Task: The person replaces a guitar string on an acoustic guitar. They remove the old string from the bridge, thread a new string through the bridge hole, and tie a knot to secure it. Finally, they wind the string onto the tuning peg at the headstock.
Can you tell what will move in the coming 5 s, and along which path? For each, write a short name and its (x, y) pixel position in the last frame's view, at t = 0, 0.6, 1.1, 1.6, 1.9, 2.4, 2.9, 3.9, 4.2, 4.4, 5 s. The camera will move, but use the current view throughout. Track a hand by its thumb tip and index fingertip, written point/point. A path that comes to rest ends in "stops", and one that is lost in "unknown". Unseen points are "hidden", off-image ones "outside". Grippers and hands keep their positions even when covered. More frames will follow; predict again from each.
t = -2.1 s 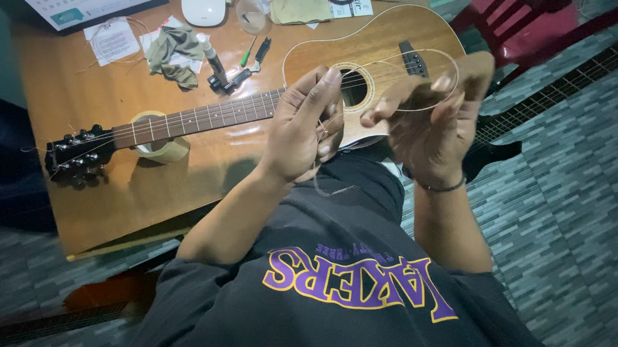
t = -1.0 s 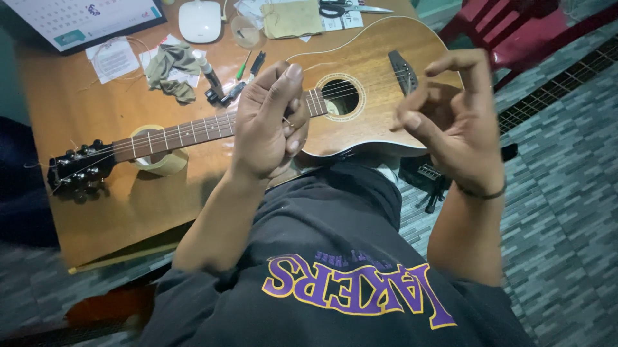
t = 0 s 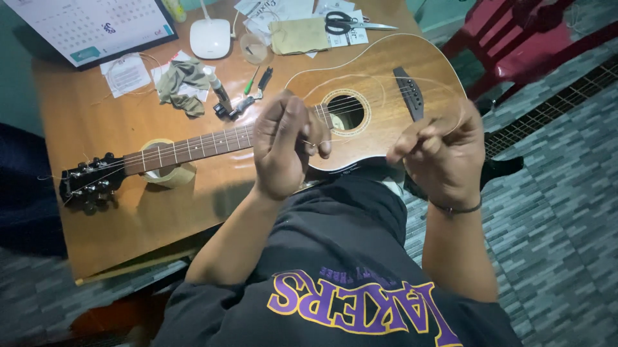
loose bronze guitar string: (377, 104) (387, 109) (392, 126) (347, 138) (347, 128) (342, 144) (345, 142) (352, 139) (342, 137) (341, 138) (355, 149)
left hand: (292, 102)/(304, 133) (321, 111)/(329, 142) (324, 126)/(331, 157) (300, 113)/(313, 134) (305, 116)/(318, 132) (331, 135)/(334, 144) (342, 164)/(344, 156) (349, 154)/(343, 136) (330, 132)/(347, 129) (331, 138)/(342, 131) (347, 148)/(337, 161)
right hand: (426, 143)/(428, 136) (402, 124)/(406, 120) (423, 130)/(423, 122) (391, 141)/(417, 108) (353, 184)/(370, 158) (365, 149)/(363, 146) (373, 133)/(377, 145) (353, 160)/(372, 143) (359, 159)/(365, 143) (361, 163)/(367, 147) (367, 157)/(375, 142)

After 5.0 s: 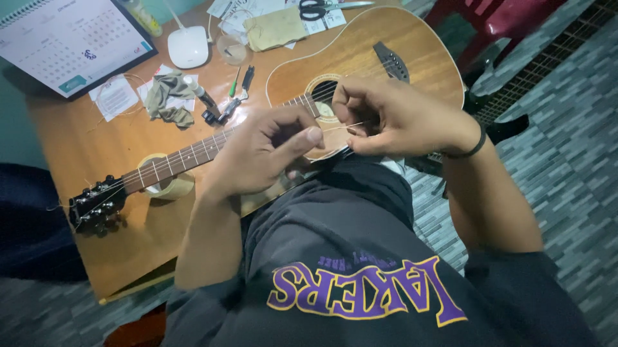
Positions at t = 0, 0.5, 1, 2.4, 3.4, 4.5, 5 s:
loose bronze guitar string: (333, 133) (334, 123) (325, 105) (318, 101) (318, 88) (311, 92) (318, 83)
left hand: (321, 133)/(317, 147) (327, 109)/(320, 132) (279, 79)/(287, 103) (272, 73)/(286, 98) (280, 67)/(282, 94) (264, 57)/(270, 83) (274, 69)/(287, 92)
right hand: (350, 139)/(354, 123) (340, 131)/(342, 118) (360, 102)/(368, 103) (351, 95)/(349, 92) (348, 97)/(352, 92) (368, 105)/(363, 107) (349, 98)/(360, 101)

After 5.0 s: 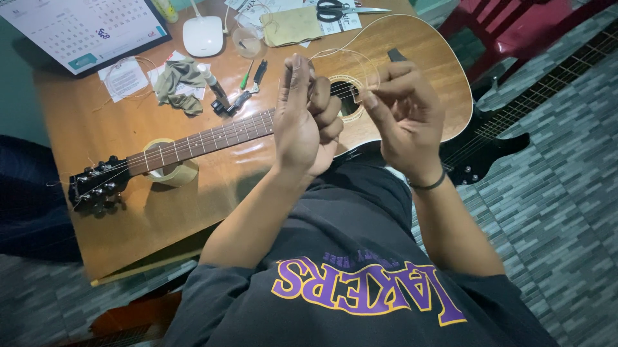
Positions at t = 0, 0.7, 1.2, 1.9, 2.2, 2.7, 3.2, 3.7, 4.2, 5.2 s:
loose bronze guitar string: (340, 79) (351, 101) (343, 95) (335, 87) (335, 96) (357, 100) (338, 103) (340, 104) (356, 103) (345, 105)
left hand: (299, 61)/(308, 86) (320, 75)/(332, 97) (305, 67)/(312, 90) (302, 69)/(317, 83) (291, 65)/(313, 102) (335, 102)/(326, 105) (332, 99)/(336, 86) (339, 119)/(331, 85) (344, 103)/(335, 87) (319, 74)/(307, 82)
right hand: (368, 97)/(378, 101) (377, 87)/(387, 77) (378, 88)/(380, 88) (368, 95)/(372, 94) (369, 98)/(373, 97) (374, 124)/(380, 110) (358, 108)/(364, 96) (360, 108)/(367, 105) (370, 99)/(401, 77) (374, 131)/(378, 122)

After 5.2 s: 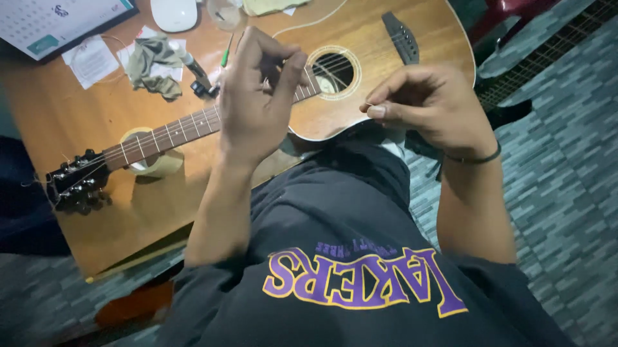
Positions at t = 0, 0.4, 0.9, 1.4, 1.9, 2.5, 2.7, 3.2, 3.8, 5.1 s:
loose bronze guitar string: (333, 87) (340, 74) (339, 101) (342, 106) (323, 125) (351, 104) (350, 93) (361, 102) (354, 104) (304, 79)
left hand: (300, 53)/(287, 62) (316, 63)/(304, 74) (311, 69)/(302, 80) (314, 75)/(304, 85) (317, 78)/(307, 89) (334, 68)/(321, 83) (328, 59)/(320, 80) (328, 76)/(329, 94) (326, 67)/(330, 85) (273, 65)/(276, 79)
right hand: (367, 113)/(372, 103) (350, 97)/(361, 95) (363, 107)/(378, 103) (366, 124)/(389, 60) (368, 151)/(367, 135) (392, 111)/(393, 109) (371, 100)/(380, 98) (385, 96)/(396, 72) (397, 88)/(392, 87) (327, 85)/(335, 81)

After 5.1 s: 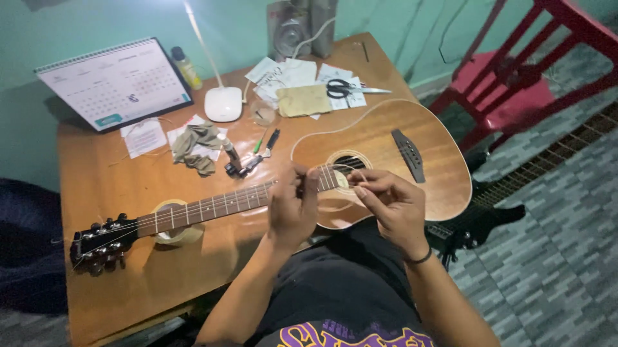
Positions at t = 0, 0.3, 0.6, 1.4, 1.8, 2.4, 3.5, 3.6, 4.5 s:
loose bronze guitar string: (336, 181) (336, 183) (343, 169) (288, 89) (296, 88) (296, 88) (296, 90) (296, 90) (284, 90)
left hand: (314, 171)/(313, 179) (319, 169)/(320, 178) (323, 147)/(323, 154) (318, 165)/(309, 147) (293, 175)/(287, 171) (296, 202)/(270, 178) (279, 195)/(268, 175) (280, 193)/(268, 174) (274, 196)/(266, 175)
right hand: (355, 189)/(362, 186) (356, 179)/(367, 173) (361, 156)/(377, 147) (298, 81)/(302, 79) (303, 88)/(310, 82) (324, 103)/(328, 100) (304, 82)/(305, 77) (303, 80)/(305, 76) (278, 87)/(290, 89)

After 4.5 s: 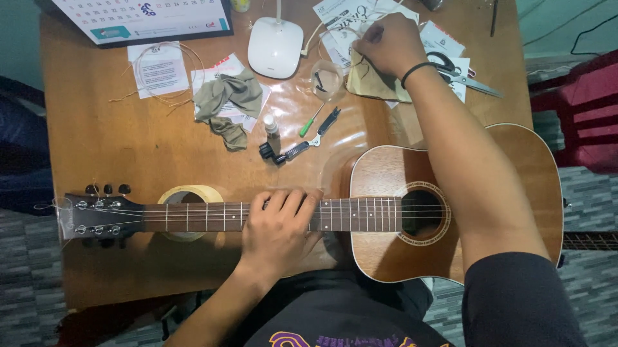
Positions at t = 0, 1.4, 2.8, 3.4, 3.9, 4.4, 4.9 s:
loose bronze guitar string: (359, 46) (380, 31) (359, 34) hidden hidden hidden hidden
black guitar tuning peg: (88, 243) (88, 243) (88, 243) (88, 243) (88, 243) (95, 250) (109, 224)
left hand: (317, 221)/(316, 196) (319, 217)/(317, 196) (318, 230)/(320, 195) (321, 228)/(319, 198) (270, 230)/(276, 208) (84, 285)/(79, 281) (98, 246)/(97, 254)
right hand: (354, 42)/(369, 48) (399, 31)/(399, 29) (365, 28)/(365, 31) (421, 96)/(425, 87) (350, 247)/(339, 222) (274, 251)/(249, 235) (208, 252)/(178, 234)

